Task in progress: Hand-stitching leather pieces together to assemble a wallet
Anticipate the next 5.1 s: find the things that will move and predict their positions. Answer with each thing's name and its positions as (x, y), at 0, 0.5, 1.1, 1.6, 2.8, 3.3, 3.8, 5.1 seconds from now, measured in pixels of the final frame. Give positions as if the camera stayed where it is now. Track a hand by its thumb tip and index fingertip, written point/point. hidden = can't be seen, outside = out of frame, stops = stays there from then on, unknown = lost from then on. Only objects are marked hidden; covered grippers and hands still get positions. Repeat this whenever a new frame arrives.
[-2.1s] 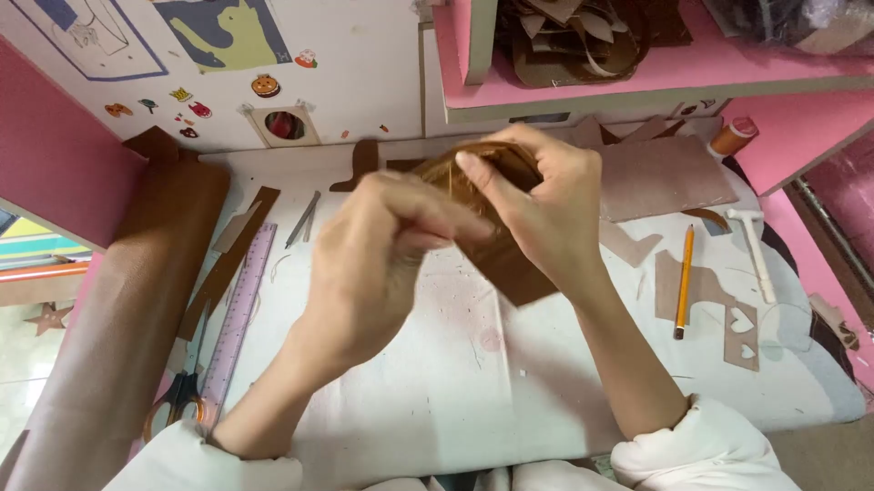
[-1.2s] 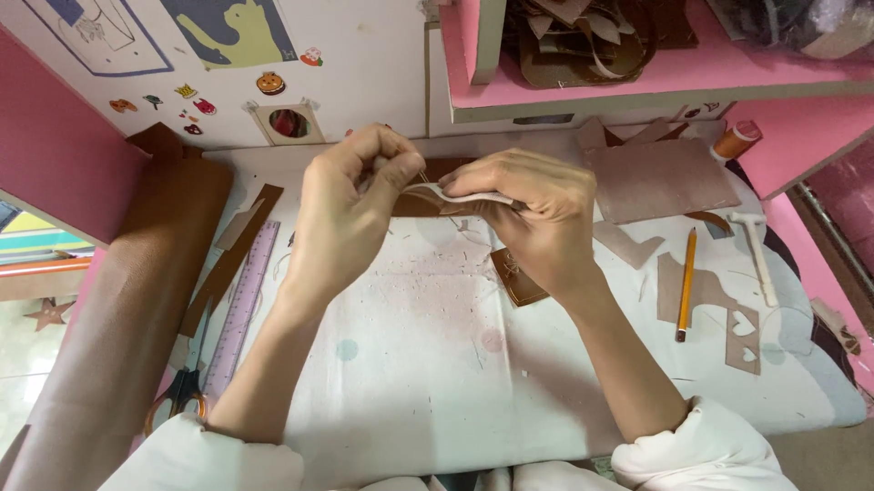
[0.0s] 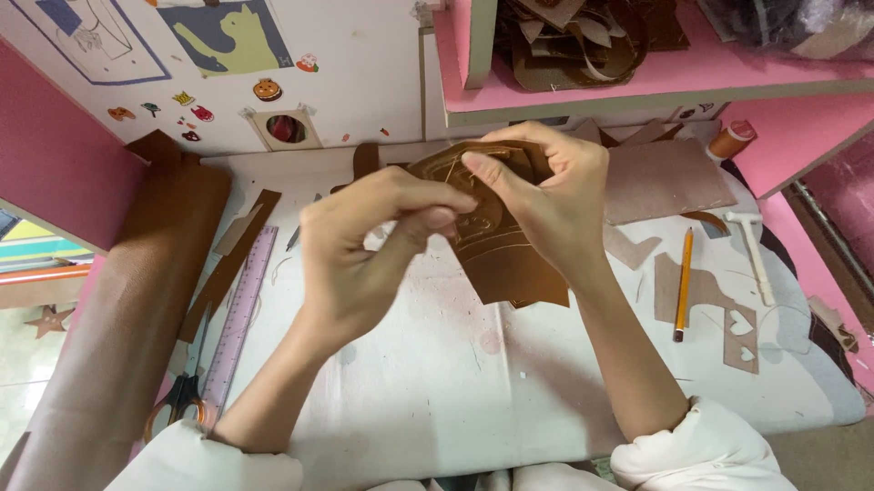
brown leather panel with stitched hearts: (492, 226) (496, 214) (478, 226) (455, 217) (453, 252) (488, 237) (509, 259) (499, 241)
sewing needle with thread: hidden hidden (435, 172) hidden (317, 91) (314, 62) (468, 199) (457, 195)
left hand: (447, 207)/(466, 209) (362, 170)/(382, 173) (422, 180)/(431, 183) (423, 178)/(427, 177) (321, 104)/(329, 109) (319, 109)/(316, 79) (451, 205)/(461, 202) (420, 204)/(453, 202)
right hand: (465, 152)/(475, 151) (501, 126)/(506, 128) (462, 153)/(477, 154) (443, 189)/(442, 177) (458, 200)/(448, 197) (471, 181)/(461, 197) (470, 190)/(469, 189) (471, 191)/(467, 192)

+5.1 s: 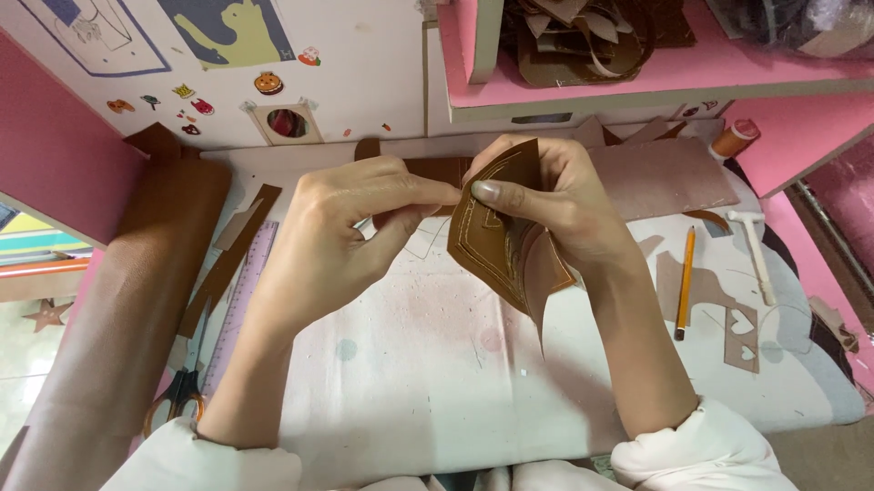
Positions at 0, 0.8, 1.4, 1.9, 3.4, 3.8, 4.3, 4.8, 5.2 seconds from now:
brown leather panel with stitched hearts: (503, 239) (492, 246) (478, 192) (466, 196) (503, 225) (489, 235) (474, 217) stops
sewing needle with thread: (462, 192) (442, 181) (468, 176) (436, 167) hidden (309, 123) (392, 151) (447, 170) (445, 167)
left hand: (424, 201)/(457, 199) (423, 181)/(442, 158) (472, 241)/(468, 237) (434, 175)/(434, 189) (386, 183)/(396, 193) (231, 134)/(249, 124) (284, 130)/(289, 133) (434, 176)/(441, 179) (430, 173)/(438, 181)
right hand: (475, 188)/(471, 189) (460, 192)/(460, 188) (471, 142)/(480, 137) (448, 175)/(451, 180) (480, 148)/(481, 146) (473, 148)/(476, 152) (475, 148)/(472, 144) (470, 156)/(483, 153) (470, 158)/(481, 154)

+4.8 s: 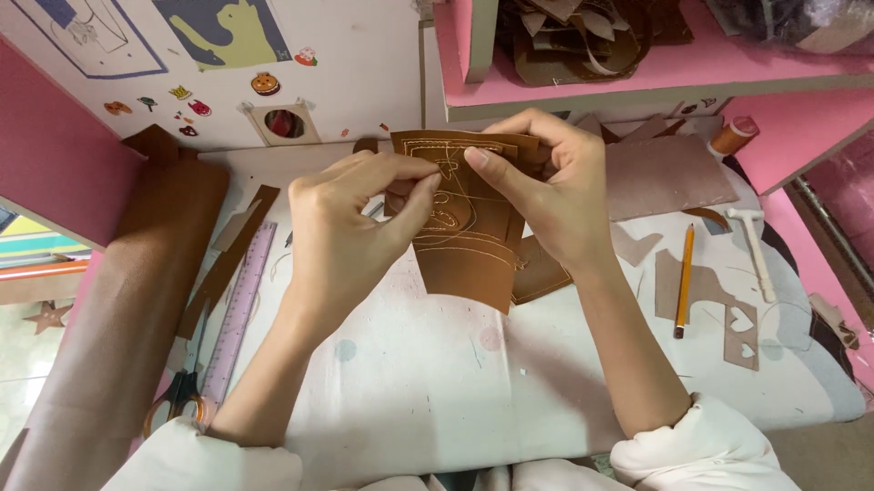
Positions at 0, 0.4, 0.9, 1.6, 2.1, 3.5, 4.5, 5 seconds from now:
brown leather panel with stitched hearts: (467, 218) (469, 221) (453, 194) (452, 229) (464, 237) (504, 245) (504, 239) (511, 218)
sewing needle with thread: (442, 168) (440, 165) (436, 167) (434, 193) (322, 90) (479, 190) (480, 187) (465, 187)
left hand: (429, 174)/(436, 177) (425, 172)/(433, 179) (424, 174)/(429, 167) (422, 178)/(426, 184) (325, 103)/(331, 108) (459, 197)/(465, 202) (457, 196)/(461, 209) (445, 191)/(455, 193)
right hand: (466, 154)/(479, 151) (465, 156)/(477, 151) (461, 171)/(457, 166) (438, 186)/(448, 163) (467, 178)/(461, 176) (484, 176)/(480, 173) (491, 169)/(481, 178) (484, 161)/(481, 161)

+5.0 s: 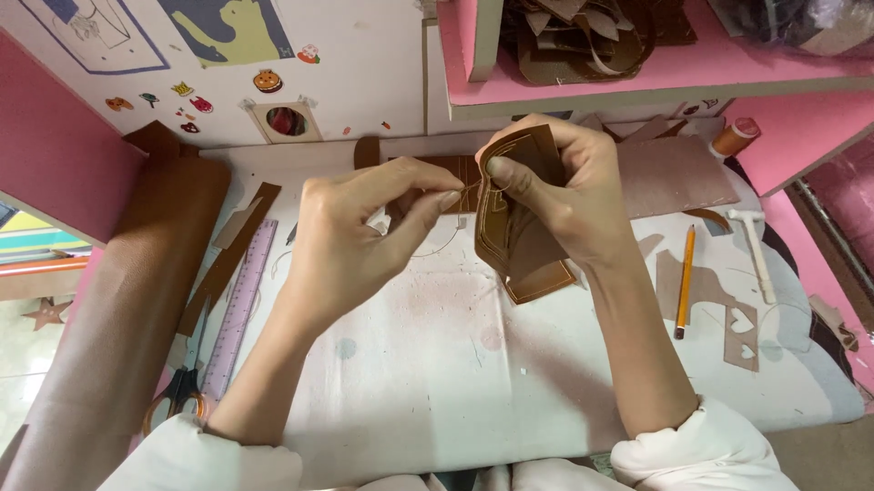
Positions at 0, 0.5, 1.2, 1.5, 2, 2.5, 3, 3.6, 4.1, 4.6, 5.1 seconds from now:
brown leather panel with stitched hearts: (513, 218) (517, 218) (500, 225) (494, 225) (486, 228) (478, 230) (474, 245) (480, 175) (459, 203) (454, 207) (490, 232)
sewing needle with thread: (468, 187) (467, 183) (458, 193) (457, 188) (435, 190) (424, 195) (441, 190) (464, 183) (442, 192) (417, 173) (447, 186)
left hand: (448, 191)/(458, 193) (448, 189)/(456, 199) (448, 196)/(451, 208) (422, 188)/(447, 185) (406, 191)/(422, 186) (403, 189)/(395, 181) (439, 206)/(458, 182) (475, 272)/(487, 240) (430, 186)/(444, 190) (407, 151)/(412, 166) (421, 189)/(460, 183)
right hand: (487, 161)/(484, 161) (491, 156)/(488, 156) (469, 174)/(466, 172) (475, 169)/(475, 169) (470, 176)/(476, 180) (469, 183)/(472, 188) (456, 188)/(457, 183) (476, 150)/(478, 145) (452, 182)/(456, 178) (447, 190)/(450, 194) (462, 165)/(467, 159)

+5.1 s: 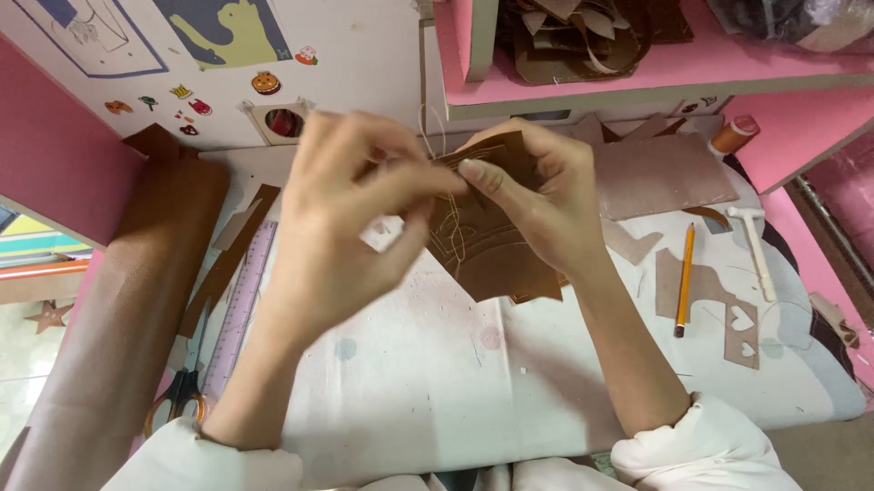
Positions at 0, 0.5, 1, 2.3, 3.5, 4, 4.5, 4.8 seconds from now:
brown leather panel with stitched hearts: (489, 229) (493, 224) (510, 195) (458, 211) (477, 228) (506, 244) stops
sewing needle with thread: (445, 184) (463, 190) (321, 139) (441, 164) (293, 73) (474, 186) (478, 187) (482, 189)
left hand: (419, 187)/(458, 180) (446, 197)/(466, 189) (282, 149)/(305, 115) (427, 171)/(433, 179) (292, 85)/(310, 97) (453, 195)/(462, 197) (455, 194)/(465, 201) (454, 196)/(469, 204)
right hand: (460, 163)/(465, 157) (465, 155)/(466, 157) (521, 110)/(539, 141) (460, 165)/(471, 154) (477, 184)/(468, 184) (489, 165)/(489, 181) (486, 179)/(487, 182) (493, 182)/(490, 181)

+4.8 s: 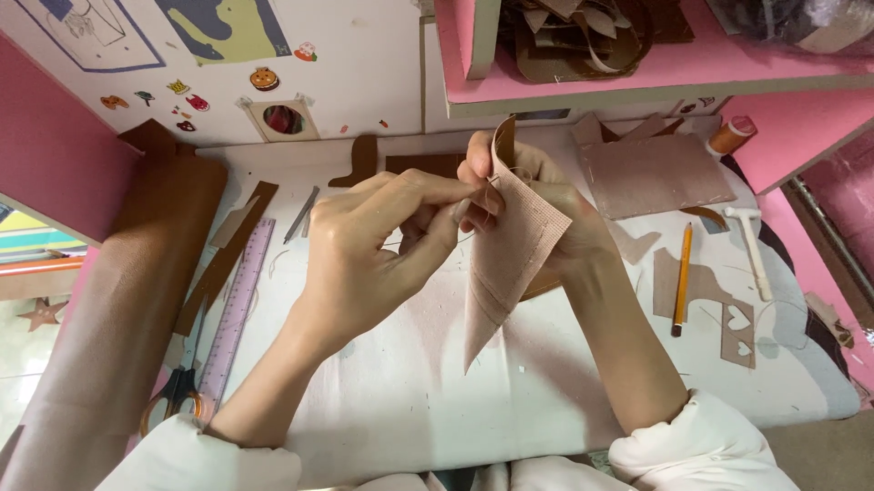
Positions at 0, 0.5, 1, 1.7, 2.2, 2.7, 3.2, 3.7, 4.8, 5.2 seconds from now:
brown leather panel with stitched hearts: (509, 245) (512, 215) (518, 217) (504, 228) (531, 272) (530, 270) (526, 266) (515, 251) (493, 242) (493, 231)
sewing needle with thread: (482, 188) (474, 189) (475, 189) (463, 188) (499, 204) (499, 199) (492, 201) (482, 201) (455, 211) hidden
left hand: (454, 196)/(469, 203) (434, 196)/(459, 196) (446, 186)/(466, 194) (435, 183)/(458, 185) (468, 216)/(496, 205) (469, 217)/(493, 203) (465, 217)/(484, 207) (444, 210)/(476, 200) (444, 205)/(428, 188) (457, 188)/(467, 186)
right hand: (493, 181)/(489, 181) (489, 172)/(484, 177) (484, 176)/(479, 178) (480, 177)/(481, 178) (499, 172)/(481, 189) (496, 172)/(480, 189) (491, 191)/(491, 205) (491, 191)/(476, 193) (461, 205)/(469, 203) (462, 184)/(475, 190)

